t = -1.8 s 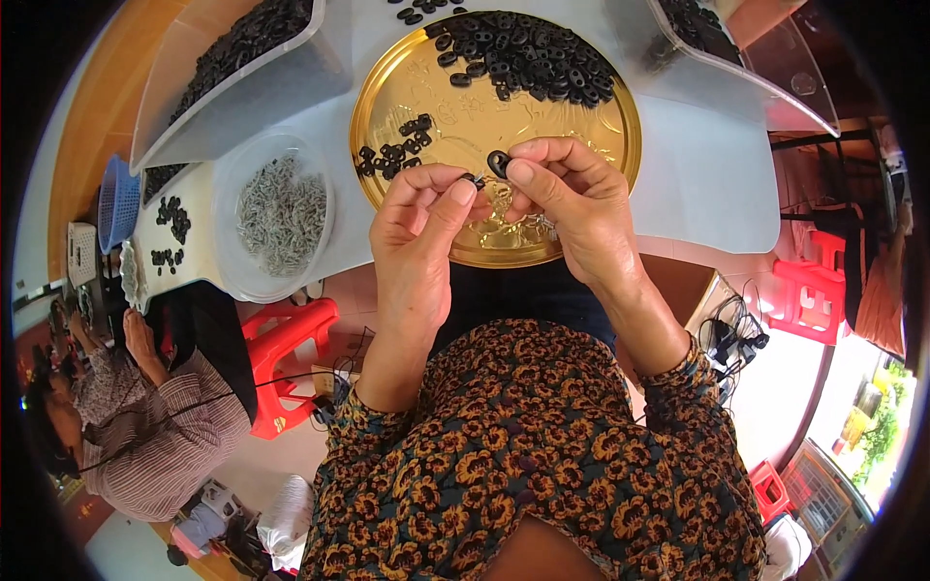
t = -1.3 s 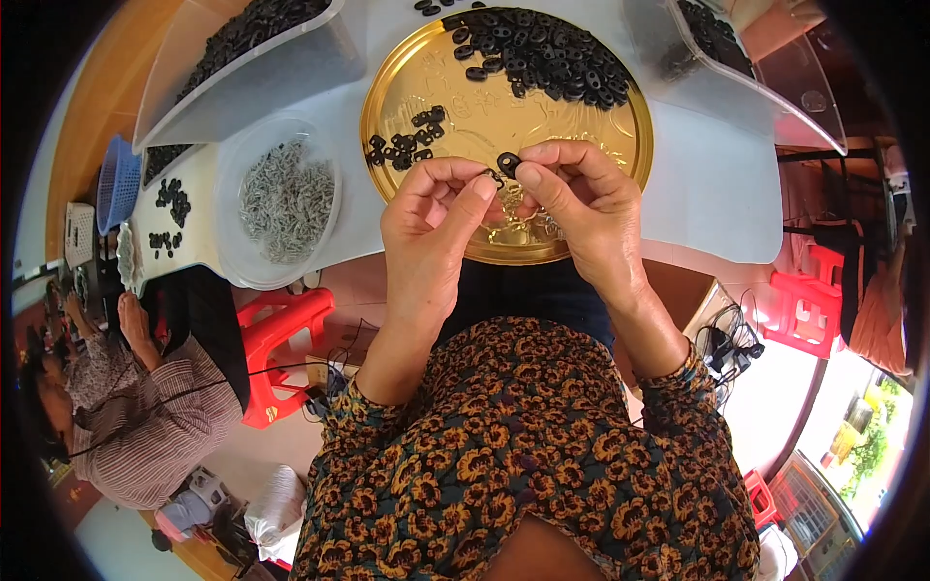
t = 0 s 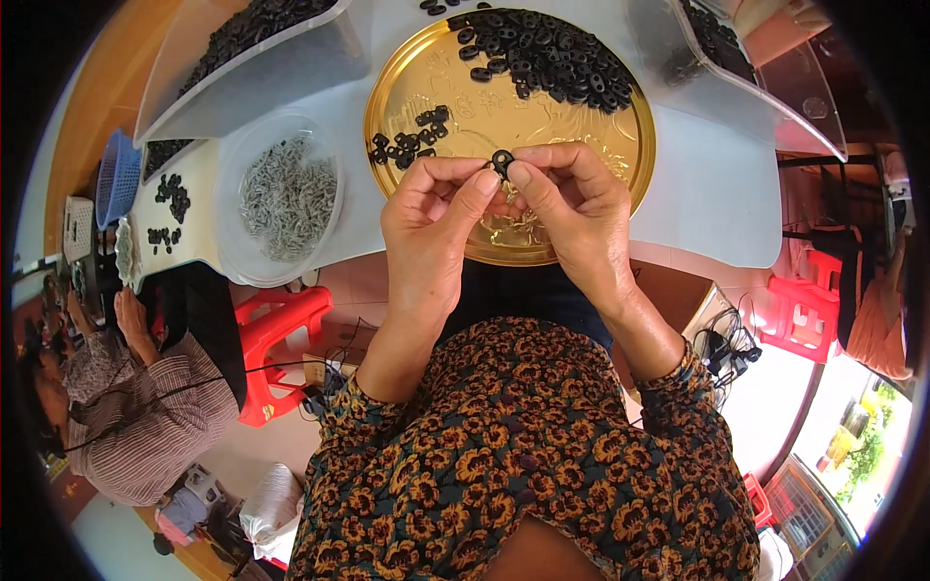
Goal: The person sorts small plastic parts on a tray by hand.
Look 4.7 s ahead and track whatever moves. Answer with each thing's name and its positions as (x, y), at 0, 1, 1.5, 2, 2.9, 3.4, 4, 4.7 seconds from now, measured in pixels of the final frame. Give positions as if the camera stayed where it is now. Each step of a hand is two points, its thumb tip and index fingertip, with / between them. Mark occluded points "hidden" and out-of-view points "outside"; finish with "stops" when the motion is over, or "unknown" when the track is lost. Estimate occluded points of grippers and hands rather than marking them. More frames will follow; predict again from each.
black oval plastic shell: (503, 163) (502, 178) (492, 187) (756, 32) hidden hidden hidden hidden
black plastic buckle base: hidden hidden hidden hidden hidden hidden (508, 106) (483, 154)
left hand: (486, 178)/(483, 164) (486, 178)/(500, 160) (491, 191)/(521, 181) (472, 187)/(478, 150) (445, 185)/(463, 159) (461, 190)/(478, 168) (487, 192)/(503, 177) (486, 165)/(488, 138)
right hand: (520, 173)/(520, 160) (528, 176)/(523, 143) (523, 192)/(512, 141) (774, 50)/(779, 30) (529, 114)/(531, 107) (520, 105)/(525, 95) (520, 107)/(527, 99) (497, 148)/(490, 135)

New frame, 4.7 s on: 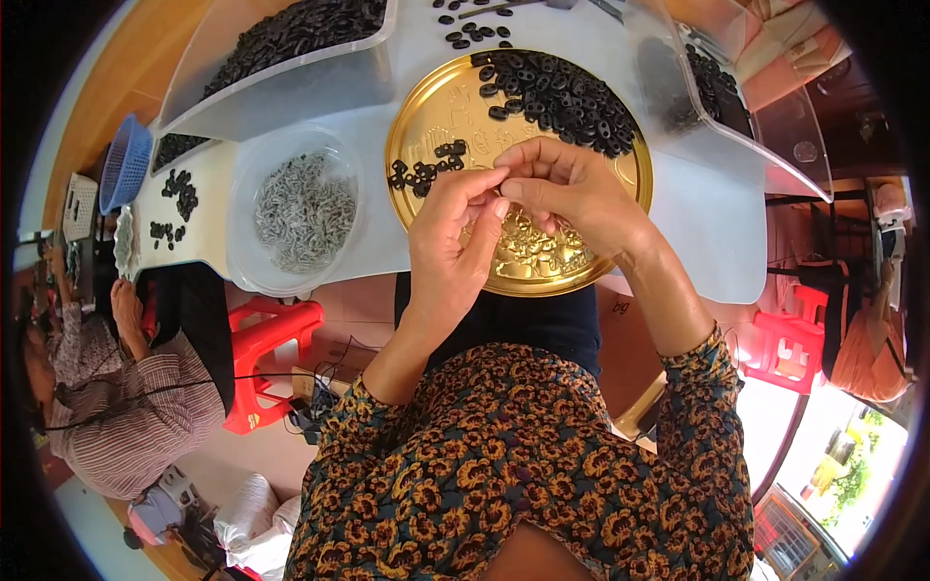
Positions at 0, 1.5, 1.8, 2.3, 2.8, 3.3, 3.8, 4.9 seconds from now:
black plastic buckle base: (498, 190) (473, 259) (474, 255) (502, 226) (522, 218) (514, 215) (518, 221) (512, 208)
left hand: (501, 201)/(504, 176) (466, 260)/(475, 246) (466, 257)/(477, 243) (499, 227)/(509, 214) (511, 216)/(525, 206) (499, 215)/(514, 205) (514, 222)/(524, 209) (511, 217)/(509, 198)
right hand: (512, 186)/(505, 172) (588, 214)/(586, 207) (583, 212)/(584, 205) (584, 199)/(590, 192) (561, 208)/(564, 194) (548, 210)/(544, 201) (548, 205)/(553, 198) (538, 196)/(530, 194)

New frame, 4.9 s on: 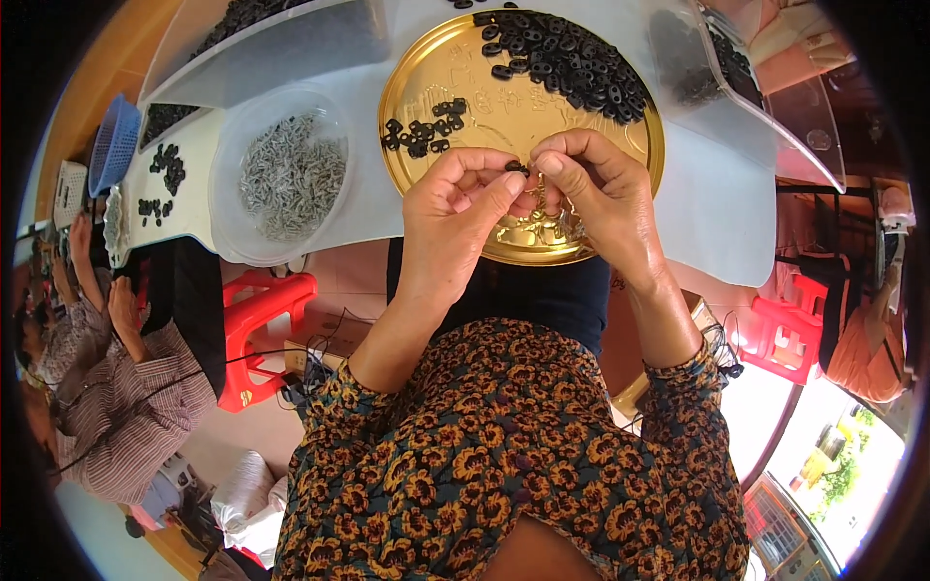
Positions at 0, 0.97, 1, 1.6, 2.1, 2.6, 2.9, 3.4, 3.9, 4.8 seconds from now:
right hand: (544, 157)/(536, 156) (541, 159)/(538, 162) (541, 158)/(538, 161) (534, 159)/(536, 161) (537, 152)/(533, 159) (533, 157)/(529, 162) (528, 164)/(528, 165) (551, 162)/(552, 154) (538, 178)/(544, 169) (538, 184)/(545, 178)

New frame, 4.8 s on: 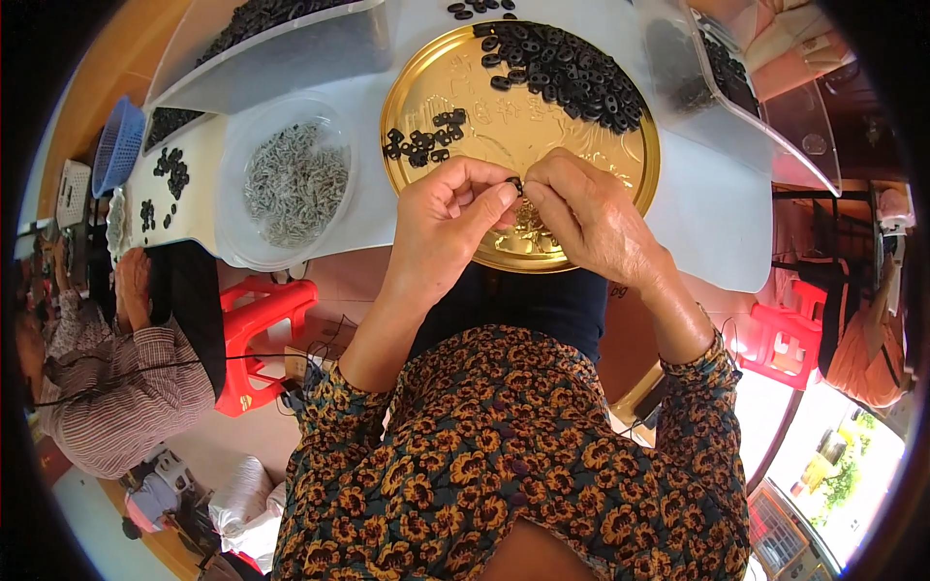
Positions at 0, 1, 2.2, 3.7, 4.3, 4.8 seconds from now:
black plastic buckle base: (514, 184) (475, 181) (491, 169) (508, 177) stops
black oval plastic shell: hidden (496, 89) (526, 145) (538, 162) stops
left hand: (508, 187)/(509, 180) (472, 188)/(474, 174) (486, 179)/(489, 158) (501, 186)/(504, 163) (500, 177)/(503, 162) (511, 180)/(506, 164)
right hand: (535, 192)/(541, 186) (513, 89)/(501, 79) (542, 160)/(543, 137) (540, 176)/(552, 157) (556, 177)/(549, 154) (545, 184)/(546, 158)

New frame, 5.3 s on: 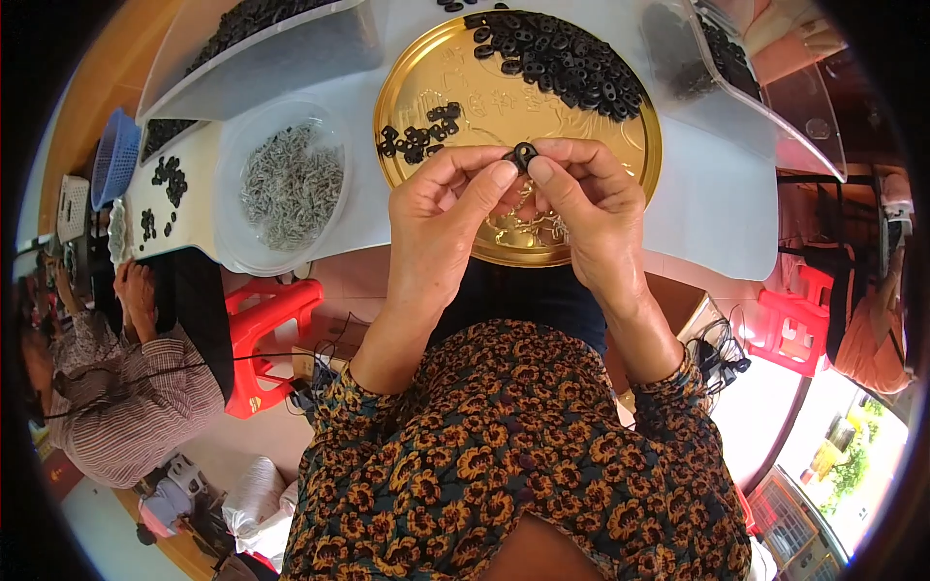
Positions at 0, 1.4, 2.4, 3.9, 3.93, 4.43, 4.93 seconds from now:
black oval plastic shell: (525, 155) (596, 129) hidden hidden hidden hidden hidden
black plastic buckle base: hidden hidden hidden (503, 157) (501, 156) (447, 184) (466, 192)
left hand: (503, 169)/(506, 154) (499, 177)/(505, 145) (498, 213)/(512, 199) (499, 172)/(491, 144) (496, 172)/(489, 144) (435, 186)/(438, 169) (457, 194)/(462, 176)
right hand: (538, 168)/(535, 151) (622, 138)/(623, 94) (461, 104)/(450, 93) (525, 145)/(487, 117) (526, 146)/(490, 118) (582, 208)/(578, 200) (564, 211)/(569, 204)

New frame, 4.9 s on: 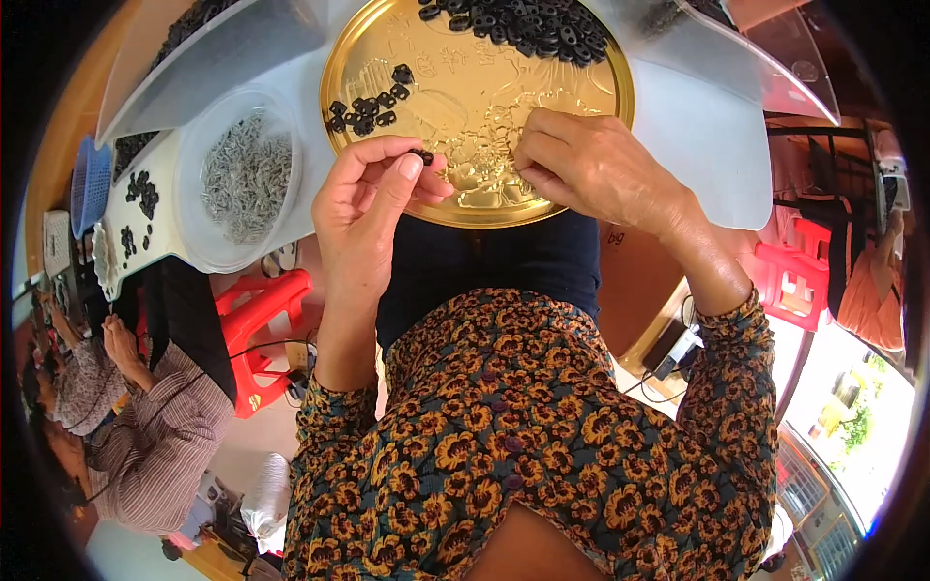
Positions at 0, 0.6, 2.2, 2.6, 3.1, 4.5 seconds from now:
black plastic buckle base: (420, 157) (421, 156) (413, 156) (406, 157) (409, 156) (479, 138)
left hand: (411, 161)/(415, 141) (412, 158)/(415, 141) (403, 159)/(408, 140) (395, 161)/(400, 143) (396, 161)/(402, 141) (476, 151)/(483, 122)
right hand: (535, 168)/(539, 159) (532, 136)/(542, 129) (523, 125)/(529, 118) (557, 110)/(559, 103) (523, 145)/(528, 139) (493, 126)/(485, 110)

